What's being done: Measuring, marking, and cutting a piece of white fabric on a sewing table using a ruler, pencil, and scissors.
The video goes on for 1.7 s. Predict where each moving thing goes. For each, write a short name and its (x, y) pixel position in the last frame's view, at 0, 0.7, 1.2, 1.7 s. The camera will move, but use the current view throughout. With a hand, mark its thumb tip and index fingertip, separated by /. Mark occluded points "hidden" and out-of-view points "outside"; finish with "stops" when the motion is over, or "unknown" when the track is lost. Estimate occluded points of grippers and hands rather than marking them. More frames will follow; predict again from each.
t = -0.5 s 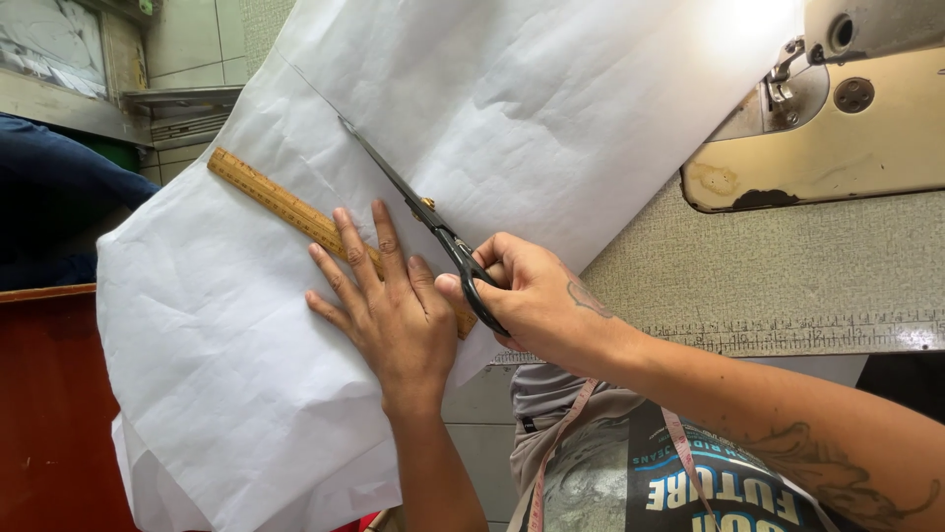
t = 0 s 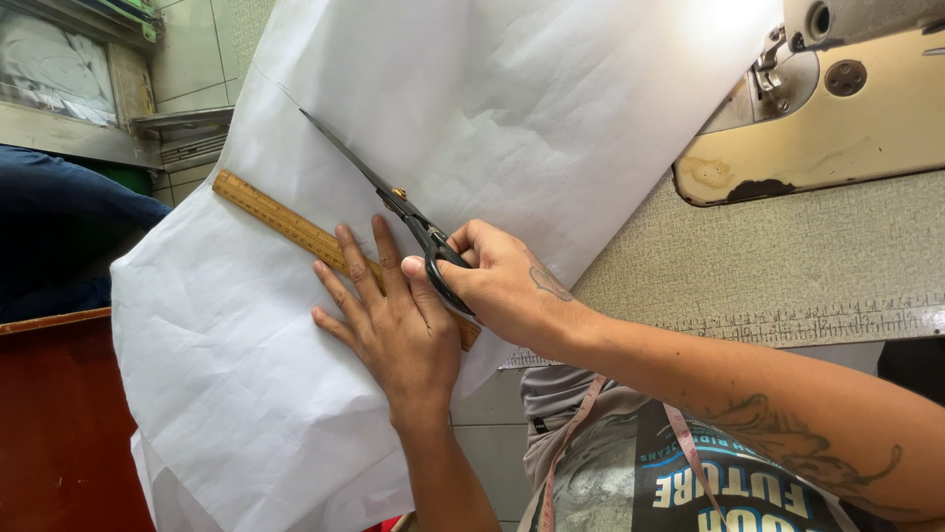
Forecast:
black-handled tailor scissors: (405, 211) (379, 180) (386, 175) (352, 159)
right hand: (412, 260)/(450, 271) (382, 230)/(425, 245) (388, 225)/(433, 236) (357, 204)/(409, 210)

